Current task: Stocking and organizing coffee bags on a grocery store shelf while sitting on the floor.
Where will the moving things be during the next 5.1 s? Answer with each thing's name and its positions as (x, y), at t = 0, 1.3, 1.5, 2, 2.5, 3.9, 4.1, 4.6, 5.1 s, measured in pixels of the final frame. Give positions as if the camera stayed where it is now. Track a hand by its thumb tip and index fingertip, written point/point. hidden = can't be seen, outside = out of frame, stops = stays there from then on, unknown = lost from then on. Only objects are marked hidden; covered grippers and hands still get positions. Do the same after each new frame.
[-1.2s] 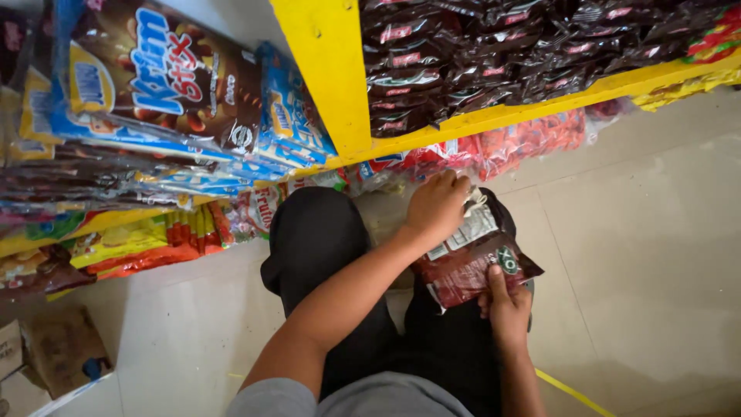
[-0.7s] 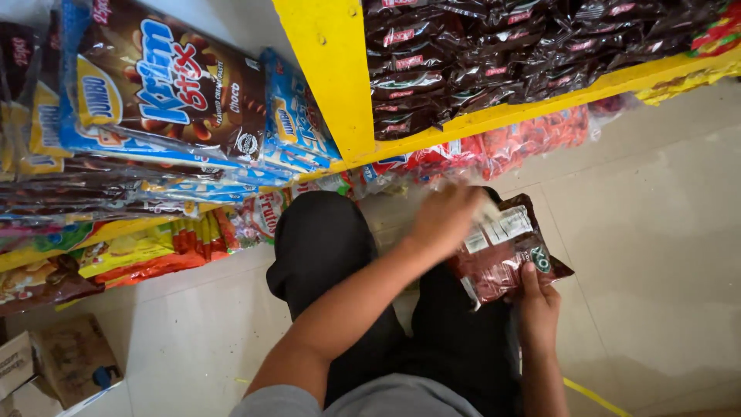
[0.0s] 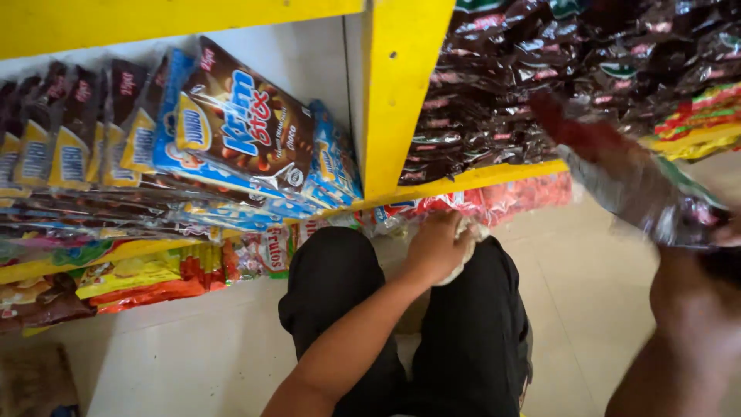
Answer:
crumpled white cloth: (465, 246) (472, 251) (473, 254) (469, 246) (384, 249) (347, 249) (353, 235) (361, 227) (364, 216)
red Maxx candy bag: (438, 207) (438, 207) (438, 207) (438, 207) (443, 213) (423, 251) (434, 260) (536, 284) (550, 301)
left hand: (469, 232)/(458, 226) (484, 245)/(471, 238) (478, 244)/(468, 237) (473, 235)/(461, 225) (382, 225)/(377, 212) (339, 219)/(333, 213) (345, 205)/(339, 201) (363, 200)/(353, 198) (362, 184)/(356, 195)
right hand: (670, 215)/(706, 235) (577, 40)/(586, 15) (592, 41)/(603, 22) (631, 31)/(627, 45) (443, 207)/(431, 219) (450, 261)/(431, 255) (451, 270)/(450, 267) (543, 302)/(540, 303) (550, 314)/(540, 311)

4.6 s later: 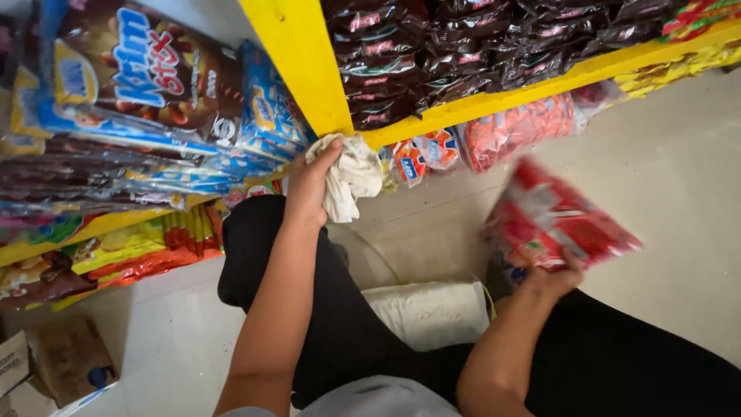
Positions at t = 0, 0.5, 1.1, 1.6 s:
crumpled white cloth: (350, 174) (349, 161) (351, 163) (354, 157)
red Maxx candy bag: (556, 224) (575, 241) (594, 234) (594, 234)
clear bag of orange candies: (518, 130) (518, 130) (518, 130) (537, 130)
left hand: (346, 143)/(338, 143) (343, 125)/(338, 138) (353, 128)/(336, 133) (354, 124)/(338, 126)
right hand: (565, 242)/(563, 243) (576, 255)/(565, 253) (582, 244)/(578, 252) (523, 141)/(522, 136)

